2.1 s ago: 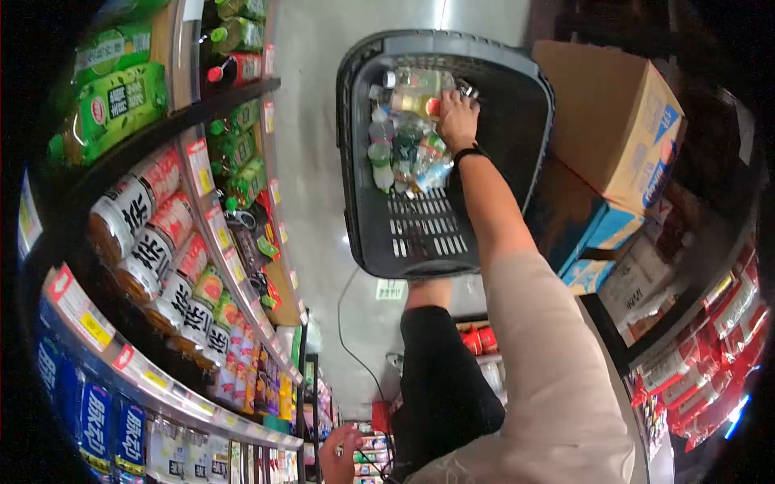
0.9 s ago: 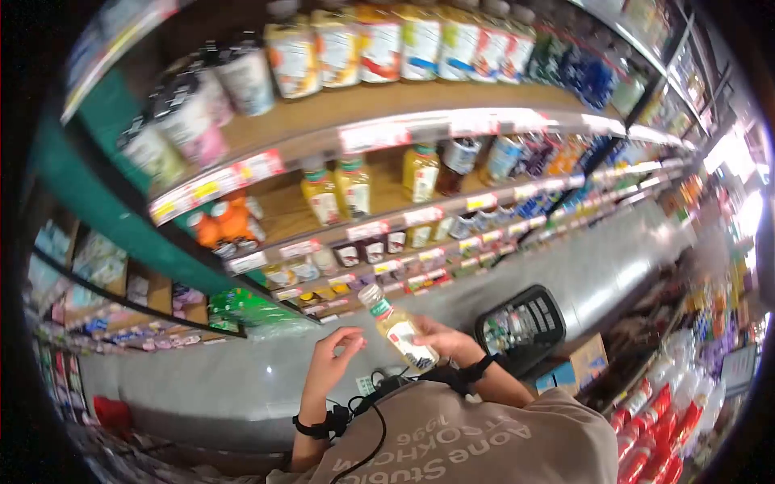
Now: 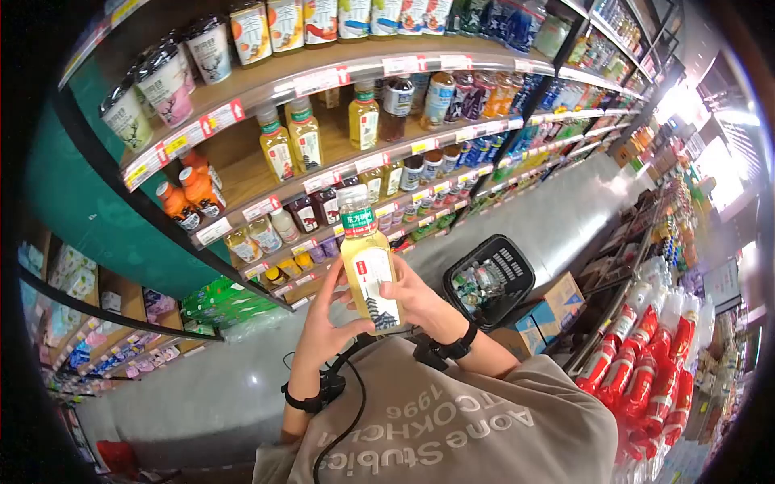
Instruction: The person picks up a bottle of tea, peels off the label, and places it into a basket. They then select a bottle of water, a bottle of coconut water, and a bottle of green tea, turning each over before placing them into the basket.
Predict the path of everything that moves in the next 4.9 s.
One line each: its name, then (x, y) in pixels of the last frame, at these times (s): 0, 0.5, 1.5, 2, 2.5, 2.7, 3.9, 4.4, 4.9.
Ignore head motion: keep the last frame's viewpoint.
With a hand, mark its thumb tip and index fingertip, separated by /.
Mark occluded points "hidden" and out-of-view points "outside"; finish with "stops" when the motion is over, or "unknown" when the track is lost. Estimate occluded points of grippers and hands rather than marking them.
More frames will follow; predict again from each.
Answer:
yellow tea bottle with green neck label: (369, 266) (384, 264) (360, 271) (352, 266) (367, 264) (375, 262) (365, 264) (350, 270) (354, 261)
left hand: (375, 328)/(337, 259) (387, 323)/(351, 254) (367, 328)/(328, 260) (359, 322)/(321, 259) (366, 322)/(337, 261) (373, 321)/(347, 258) (365, 317)/(339, 262) (367, 316)/(348, 267) (363, 314)/(342, 264)
right hand: (373, 285)/(354, 256) (379, 286)/(366, 254) (353, 291)/(345, 258) (344, 285)/(336, 256) (361, 282)/(352, 255) (370, 279)/(361, 253) (372, 270)/(364, 242) (355, 288)/(353, 243) (359, 281)/(360, 235)

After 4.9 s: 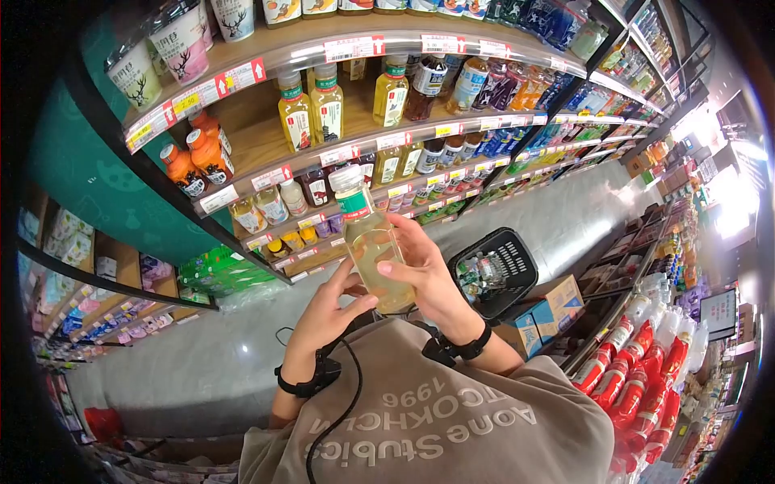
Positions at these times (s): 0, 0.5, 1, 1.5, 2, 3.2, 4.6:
yellow tea bottle with green neck label: (374, 246) (392, 226) (415, 221) (416, 227) (412, 233) (421, 234) (399, 236)
left hand: (378, 302)/(359, 246) (381, 300)/(352, 231) (358, 251)/(329, 199) (352, 246)/(331, 204) (352, 260)/(331, 218) (359, 269)/(340, 229) (346, 271)/(330, 235)
right hand: (380, 268)/(384, 218) (391, 256)/(404, 200) (420, 243)/(425, 203) (429, 246)/(421, 200) (418, 247)/(419, 206) (421, 252)/(427, 206) (403, 247)/(401, 215)

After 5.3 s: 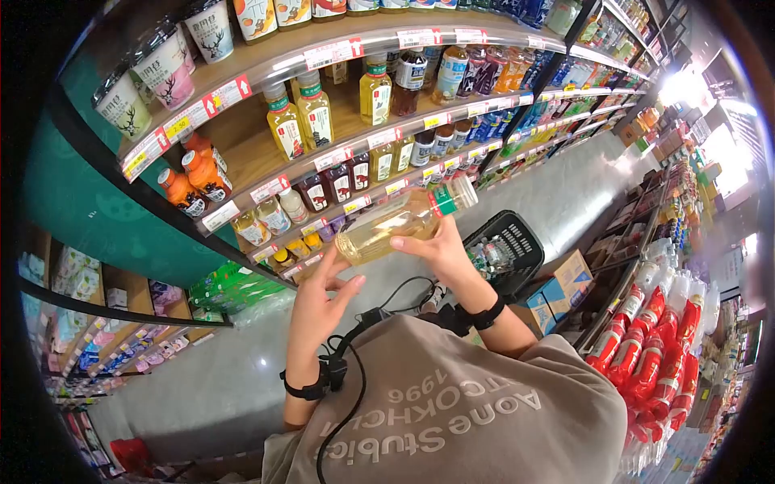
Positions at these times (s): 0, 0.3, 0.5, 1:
left hand: (359, 280)/(337, 238) (348, 275)/(330, 233) (352, 267)/(331, 222) (343, 265)/(334, 226)
right hand: (393, 241)/(402, 197) (403, 243)/(403, 200) (423, 239)/(394, 210) (409, 224)/(402, 192)

